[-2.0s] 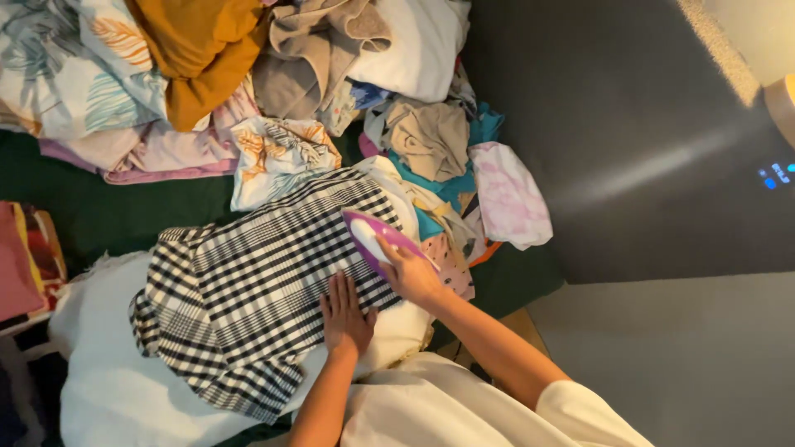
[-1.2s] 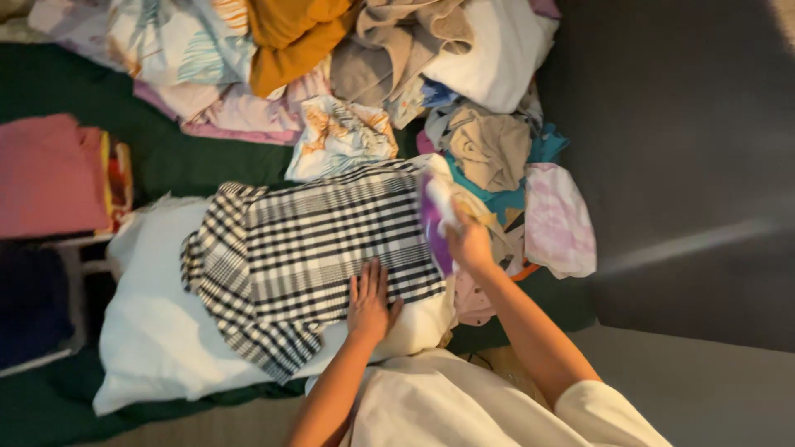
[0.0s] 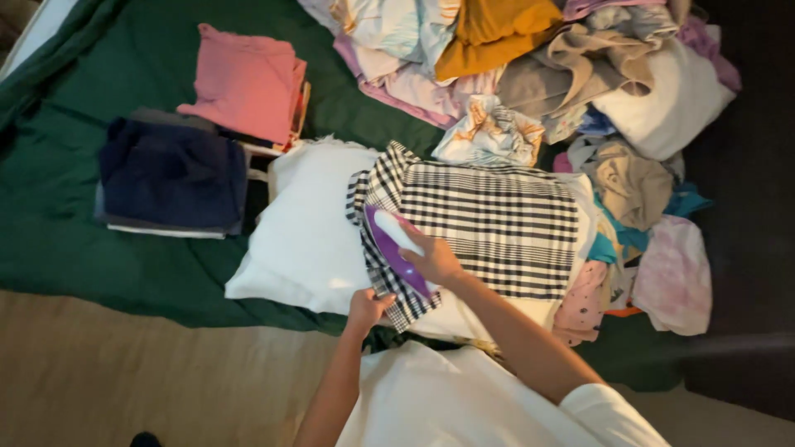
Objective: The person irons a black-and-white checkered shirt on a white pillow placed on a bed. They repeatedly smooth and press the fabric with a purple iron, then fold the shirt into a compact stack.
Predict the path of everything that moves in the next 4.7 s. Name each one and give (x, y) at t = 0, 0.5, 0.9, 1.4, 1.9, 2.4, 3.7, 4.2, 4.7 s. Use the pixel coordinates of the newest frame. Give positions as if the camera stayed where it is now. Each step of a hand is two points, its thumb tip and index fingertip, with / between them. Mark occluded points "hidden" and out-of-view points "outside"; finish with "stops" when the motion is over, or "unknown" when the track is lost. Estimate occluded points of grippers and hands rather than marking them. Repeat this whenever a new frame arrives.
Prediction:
purple and white iron: (396, 248) (400, 267) (405, 276) (404, 268) (408, 282) (434, 314) (474, 284) (517, 296) (481, 287)
black-and-white checkered shirt: (462, 232) (454, 228) (455, 227) (458, 227) (456, 226) (459, 228) (462, 226) (462, 233) (481, 229)
left hand: (396, 299)/(388, 303) (391, 304)/(383, 308) (389, 308)/(386, 306) (390, 310)/(386, 304) (389, 309)/(381, 303) (384, 314)/(382, 305) (392, 312)/(383, 314) (406, 323)/(408, 328) (444, 297)/(437, 304)
right hand: (405, 256)/(404, 230) (414, 275)/(407, 254) (412, 286)/(406, 264) (415, 282)/(411, 259) (413, 294)/(401, 269) (440, 318)/(426, 299) (486, 296)/(470, 276) (541, 305)/(519, 279) (486, 314)/(472, 284)

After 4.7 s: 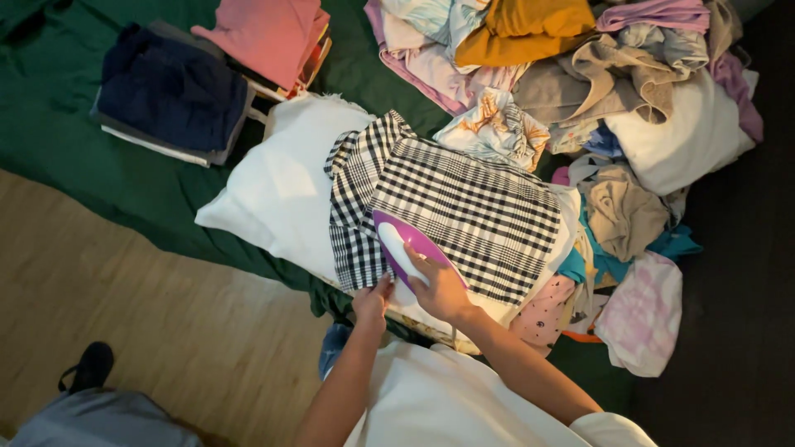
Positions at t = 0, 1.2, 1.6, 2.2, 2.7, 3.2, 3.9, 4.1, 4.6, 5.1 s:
purple and white iron: (412, 255) (404, 249) (401, 252) (392, 251) (394, 263) (459, 319) (634, 260) (643, 249) (634, 299) (634, 299)
black-and-white checkered shirt: (440, 215) (443, 213) (446, 213) (447, 211) (442, 215) (437, 221) (452, 188) stops
left hand: (388, 272)/(382, 281) (386, 279)/(386, 286) (385, 278)/(387, 286) (384, 279)/(381, 281) (383, 286)/(378, 283) (371, 285)/(373, 288) (456, 234)/(457, 206) (498, 242)/(498, 210) (458, 228)/(468, 209) (345, 206)/(375, 185)
right hand: (410, 282)/(404, 249) (407, 267)/(403, 243) (411, 272)/(405, 247) (399, 272)/(396, 252) (409, 279)/(399, 260) (476, 327)/(460, 314) (607, 278)/(633, 250) (595, 261)/(630, 233) (565, 275)/(591, 251) (525, 281)/(524, 246)

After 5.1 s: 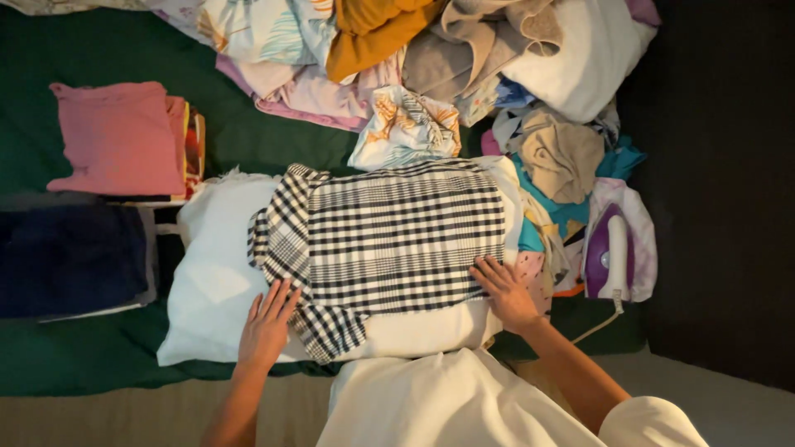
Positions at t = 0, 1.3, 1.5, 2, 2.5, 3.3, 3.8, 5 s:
purple and white iron: (610, 255) (610, 255) (610, 255) (610, 255) (610, 255) (610, 255) (610, 255) (492, 269)
black-and-white checkered shirt: (376, 246) (374, 211) (373, 211) (375, 241) (379, 244) stops
left hand: (280, 321)/(297, 289) (280, 254)/(264, 238) (271, 257)/(261, 236) (269, 301)/(261, 276) (288, 244)/(293, 249) (327, 243)/(332, 219) (368, 230)/(368, 212) (361, 255)/(357, 242)
right hand: (491, 297)/(472, 268) (485, 231)/(496, 213) (485, 234)/(494, 216) (483, 299)/(495, 302) (487, 254)/(493, 252) (456, 285)/(466, 256) (546, 268)/(567, 247) (503, 287)/(502, 257)

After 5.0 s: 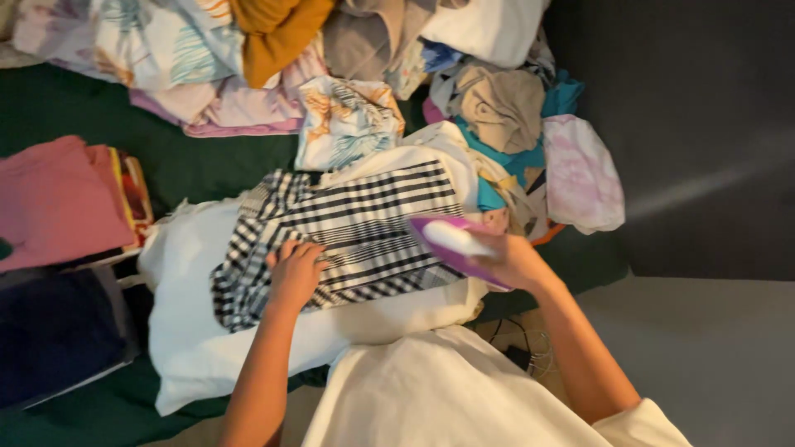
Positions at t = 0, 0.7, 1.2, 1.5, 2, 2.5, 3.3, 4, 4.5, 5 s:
purple and white iron: (457, 248) (396, 273) (378, 275) (456, 275) (407, 281) (473, 284) (448, 287) (488, 281) (341, 293) (313, 304)
left hand: (329, 263)/(323, 250) (326, 253)/(324, 245) (319, 275)/(321, 267) (322, 277)/(323, 266) (341, 276)/(352, 257) (367, 291)/(381, 279) (384, 311)/(396, 295) (375, 314)/(390, 302) (278, 300)/(261, 284) (256, 302)/(256, 291)
right hand: (470, 264)/(465, 234) (401, 285)/(398, 262) (382, 286)/(382, 264) (460, 274)/(465, 251) (417, 293)/(421, 264) (476, 291)/(495, 271) (456, 288)/(470, 270) (492, 282)/(509, 268) (357, 308)/(353, 283) (319, 310)/(306, 293)

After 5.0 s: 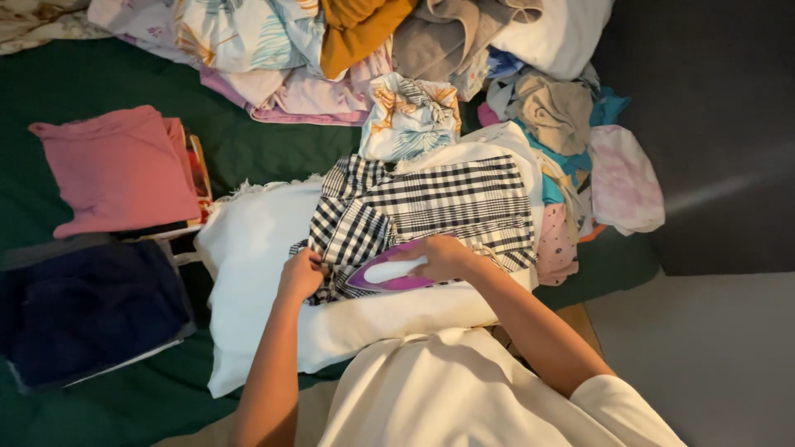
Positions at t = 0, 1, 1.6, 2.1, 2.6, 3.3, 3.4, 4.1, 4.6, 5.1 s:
purple and white iron: (395, 271) (388, 282) (374, 280) (370, 274) (409, 259) (465, 252) (496, 247) (634, 196) (626, 179) (607, 188)
left hand: (320, 273)/(319, 263) (328, 287)/(324, 257) (309, 279)/(320, 253) (314, 282)/(317, 258) (321, 295)/(316, 263) (314, 294)/(304, 261) (316, 295)/(306, 261) (475, 249)/(470, 212) (497, 259)/(501, 226) (421, 243)/(418, 221)
right hand: (406, 274)/(391, 259) (406, 283)/(388, 267) (394, 282)/(379, 264) (388, 283)/(383, 264) (425, 268)/(421, 241) (481, 267)/(479, 236) (507, 258)/(508, 229) (618, 227)/(633, 196) (582, 202)/(599, 174) (567, 207)/(597, 175)

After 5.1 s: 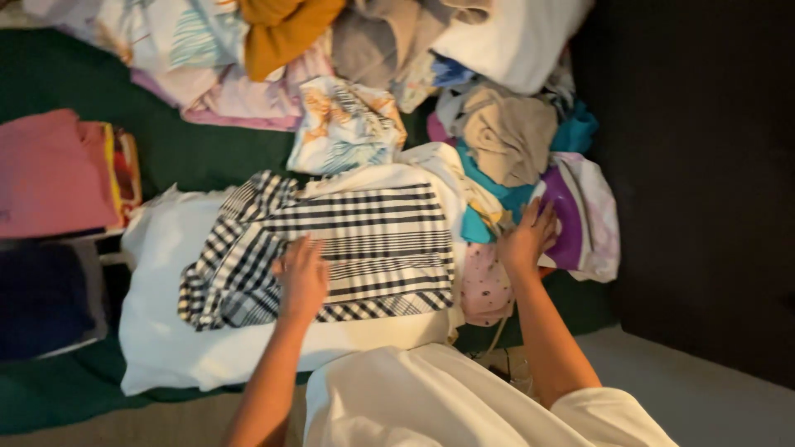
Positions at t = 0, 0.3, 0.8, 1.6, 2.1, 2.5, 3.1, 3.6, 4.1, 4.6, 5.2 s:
black-and-white checkered shirt: (323, 257) (323, 257) (330, 249) (319, 250) (308, 258) (327, 263) (314, 271) (296, 278) (293, 280) (290, 277) (309, 276)
left hand: (325, 264)/(322, 241) (224, 279)/(205, 262) (233, 283)/(234, 268) (243, 279)/(231, 279) (224, 235)/(215, 228) (242, 215)/(233, 223) (213, 255)/(208, 259) (217, 258)/(210, 262) (219, 275)/(223, 278) (211, 299)/(224, 293) (216, 265)/(212, 273)
right hand: (505, 231)/(536, 200) (365, 244)/(362, 223) (290, 259)/(293, 235) (314, 302)/(310, 269) (407, 231)/(414, 207) (415, 210)/(416, 189) (436, 255)/(428, 250) (324, 265)/(323, 249) (263, 264)/(266, 249) (246, 317)/(233, 313) (292, 292)/(301, 289)

